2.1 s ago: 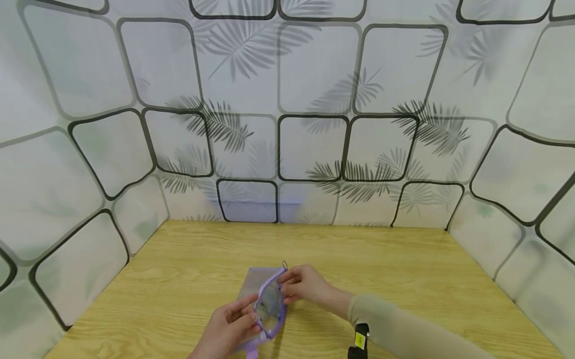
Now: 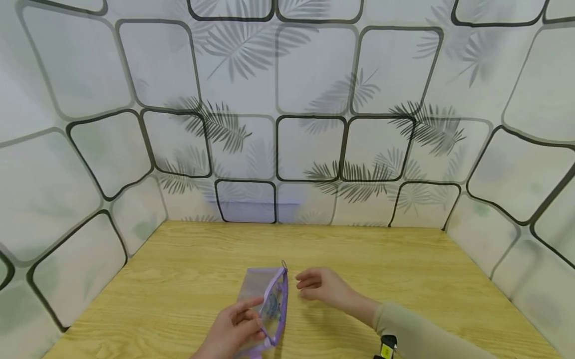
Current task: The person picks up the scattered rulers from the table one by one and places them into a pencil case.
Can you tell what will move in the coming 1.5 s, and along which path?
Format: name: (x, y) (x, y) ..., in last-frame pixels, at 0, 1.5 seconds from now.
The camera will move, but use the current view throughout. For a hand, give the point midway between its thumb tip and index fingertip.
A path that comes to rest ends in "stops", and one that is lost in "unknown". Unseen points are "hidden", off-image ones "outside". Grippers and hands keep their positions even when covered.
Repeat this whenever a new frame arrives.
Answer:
left hand: (263, 310) (277, 320)
right hand: (298, 285) (314, 278)

